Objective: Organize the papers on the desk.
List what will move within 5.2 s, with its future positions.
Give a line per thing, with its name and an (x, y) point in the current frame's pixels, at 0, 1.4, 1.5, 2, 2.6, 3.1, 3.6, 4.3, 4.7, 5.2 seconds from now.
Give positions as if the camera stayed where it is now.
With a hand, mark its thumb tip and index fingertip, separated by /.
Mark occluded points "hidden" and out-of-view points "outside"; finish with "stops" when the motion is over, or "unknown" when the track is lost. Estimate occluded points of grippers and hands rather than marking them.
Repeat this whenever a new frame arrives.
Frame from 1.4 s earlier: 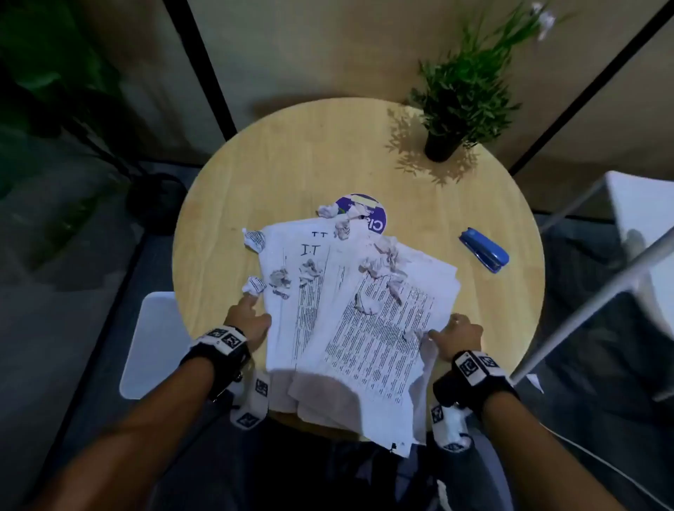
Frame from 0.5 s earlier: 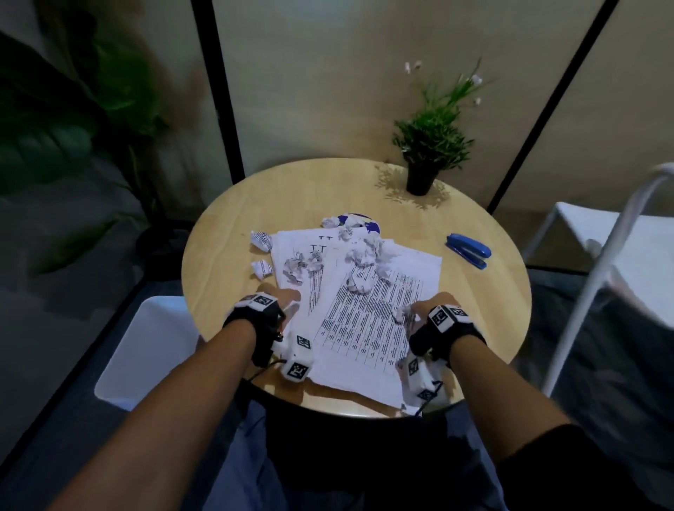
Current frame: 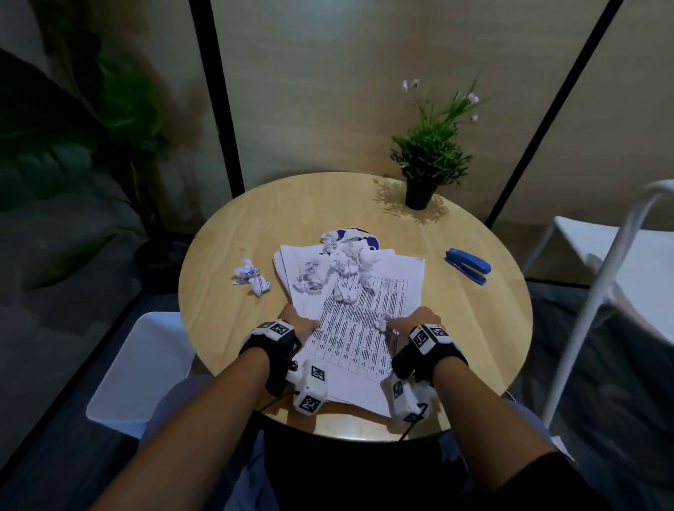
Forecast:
stack of printed papers: (353, 321) (399, 270) (398, 268) (403, 219) (425, 169) (453, 175) (446, 221) (400, 272) (397, 280) (380, 276)
left hand: (324, 320)/(303, 316) (339, 309)/(323, 295) (341, 305)/(324, 286) (341, 254)/(317, 234) (354, 184)/(332, 151) (377, 185)/(368, 146) (382, 235)/(367, 185) (357, 234)/(321, 196) (342, 225)/(310, 186) (322, 216)/(296, 187)
right hand: (380, 313)/(407, 328) (437, 276)/(438, 259) (439, 271)/(439, 254) (448, 243)/(452, 224) (459, 225)/(476, 197) (464, 237)/(483, 217) (463, 278)/(476, 252) (443, 277)/(466, 245) (447, 250)/(478, 224) (443, 241)/(472, 211)

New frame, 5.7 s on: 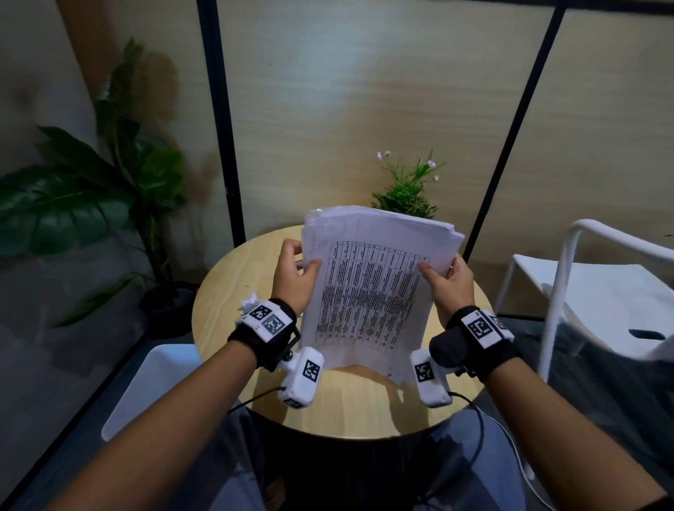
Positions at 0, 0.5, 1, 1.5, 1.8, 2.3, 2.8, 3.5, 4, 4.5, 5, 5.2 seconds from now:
stack of printed papers: (373, 293) (369, 289) (362, 291) (359, 291) (363, 273) (354, 287) (362, 289) (349, 305) (351, 287) (351, 276) (357, 289) (354, 297)
left hand: (319, 255)/(310, 248) (317, 275)/(311, 231) (306, 251)/(297, 231) (320, 261)/(300, 243) (311, 252)/(296, 234) (296, 248)/(286, 239) (304, 250)/(313, 236) (302, 271)/(297, 240) (301, 259)/(297, 246) (296, 234)/(290, 216) (301, 256)/(286, 231) (307, 293)/(302, 274)
right hand: (421, 263)/(429, 247) (414, 260)/(428, 242) (411, 257)/(421, 239) (401, 265)/(417, 243) (411, 257)/(430, 235) (401, 258)/(413, 237) (411, 260)/(424, 237) (391, 265)/(403, 243) (395, 272)/(403, 247) (404, 241)/(413, 221) (402, 268)/(416, 249) (395, 302)/(402, 284)

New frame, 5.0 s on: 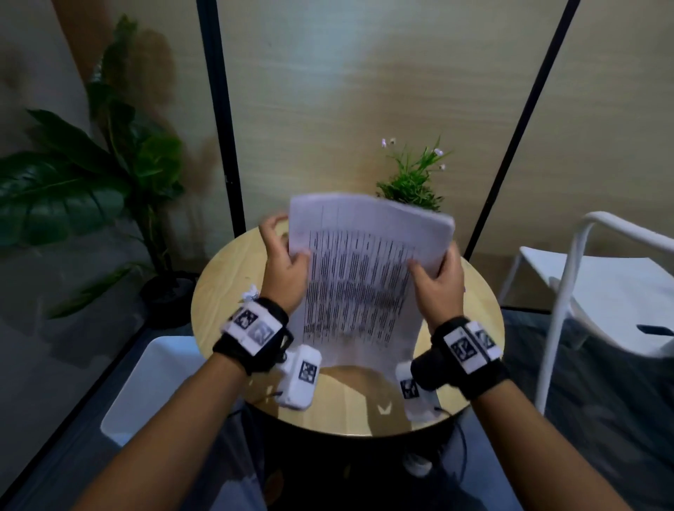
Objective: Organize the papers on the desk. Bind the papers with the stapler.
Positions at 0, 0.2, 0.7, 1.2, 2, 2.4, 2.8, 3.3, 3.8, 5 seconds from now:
stack of printed papers: (361, 284) (358, 292) (353, 287) (357, 264) (369, 282) (365, 286) (364, 289) (359, 292) (359, 297) (359, 275)
left hand: (303, 250)/(288, 223) (309, 288)/(303, 267) (302, 311)/(296, 292) (304, 305)/(301, 282) (312, 342)/(308, 319) (308, 305)/(303, 289) (318, 292)/(313, 276) (311, 294)/(308, 279) (307, 262)/(297, 247) (318, 226)/(319, 216)
right hand: (409, 263)/(424, 243) (400, 298)/(409, 279) (390, 315)/(399, 306) (389, 297)/(389, 280) (387, 348)/(386, 342) (391, 316)/(402, 294) (394, 300)/(397, 299) (392, 303)/(395, 293) (396, 290)/(408, 279) (404, 294)/(399, 269)

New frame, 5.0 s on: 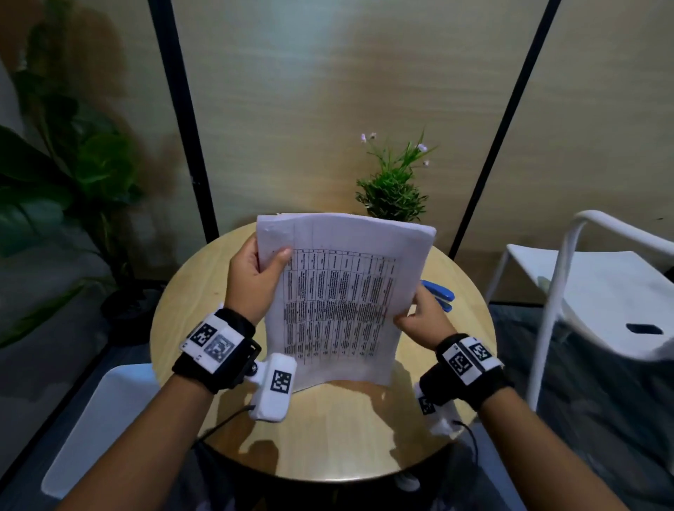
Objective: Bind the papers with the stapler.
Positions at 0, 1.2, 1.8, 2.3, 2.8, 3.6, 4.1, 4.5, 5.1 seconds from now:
stack of printed papers: (339, 300) (335, 294) (324, 320) (323, 314) (332, 313) (336, 314) (335, 316) (335, 312) (331, 307)
blue stapler: (437, 295) (428, 265) (401, 221) (300, 209) (225, 229) (233, 231) (223, 224) (230, 215) (454, 265)
left hand: (288, 247)/(288, 236) (283, 251)/(285, 240) (282, 266)/(280, 251) (284, 267)/(283, 249) (264, 257)/(268, 258) (283, 263)/(270, 249) (265, 258)/(257, 260) (261, 255)/(268, 260) (280, 244)/(282, 240)
right hand: (390, 316)/(385, 287) (422, 275)/(433, 267) (333, 217)/(352, 207) (272, 204)/(294, 197) (216, 240)/(239, 222) (226, 242)/(247, 225) (214, 232)/(237, 219) (219, 223)/(241, 213) (443, 255)/(460, 264)

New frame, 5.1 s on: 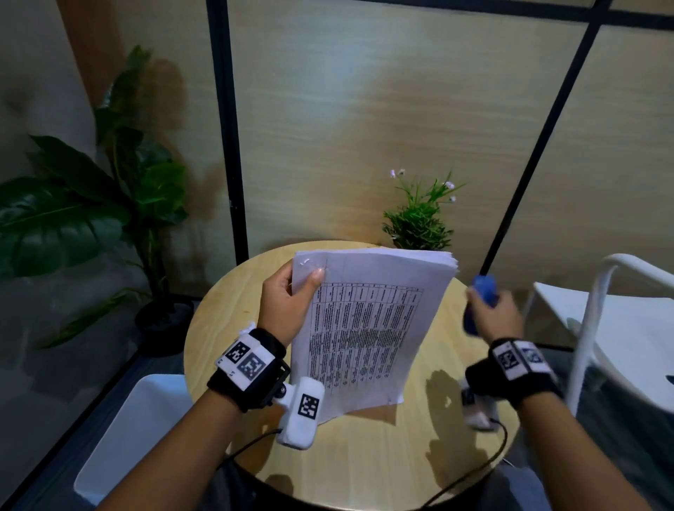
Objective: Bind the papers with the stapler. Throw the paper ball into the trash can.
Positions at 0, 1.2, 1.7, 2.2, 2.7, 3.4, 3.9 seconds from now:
stack of printed papers: (363, 332) (341, 253) (334, 255) (339, 261) stops
blue stapler: (481, 300) hidden (443, 381) stops
crumpled paper ball: hidden (354, 333) (354, 333) (354, 333) (354, 333) (351, 333) (371, 333)
left hand: (319, 270)/(322, 267) (270, 223)/(266, 218) (280, 249)/(275, 253) (287, 264)/(285, 264) (283, 276)/(284, 273) (320, 347)/(321, 329) (305, 344)/(301, 333)
right hand: (471, 290)/(487, 299) (396, 328)/(391, 323) (390, 273)/(389, 273) (388, 271)/(387, 273) (392, 283)/(393, 279) (359, 345)/(342, 325) (367, 339)/(370, 329)

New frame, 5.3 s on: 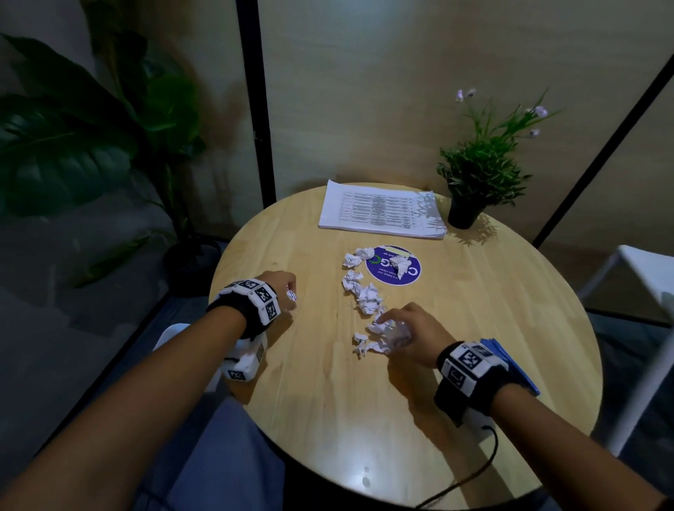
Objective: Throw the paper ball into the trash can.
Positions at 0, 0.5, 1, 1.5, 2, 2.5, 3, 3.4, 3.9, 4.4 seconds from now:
crumpled paper ball: (278, 286) (278, 286) (278, 286) (278, 286) (278, 286) (278, 286) (291, 280) (292, 282) (328, 288) hidden
crumpled paper ball: (290, 296) (204, 317) hidden hidden hidden hidden hidden hidden hidden hidden
crumpled paper ball: (390, 333) (379, 337) (237, 312) (186, 369) hidden hidden hidden hidden hidden hidden
left hand: (291, 304)/(290, 297) (217, 328)/(211, 316) (165, 353)/(159, 337) (133, 378)/(156, 372) (141, 373)/(165, 364) (194, 320)/(211, 317) (292, 292)/(301, 284) (295, 300)/(296, 286) (323, 287)/(330, 298) (362, 350)/(365, 322)
right hand: (388, 348)/(379, 323) (374, 351)/(370, 345) (228, 323)/(223, 322) (164, 337)/(174, 341) (170, 330)/(167, 331) (264, 300)/(251, 299) (364, 328)/(364, 317) (382, 324)/(390, 320) (413, 267)/(403, 269) (394, 274)/(391, 253)

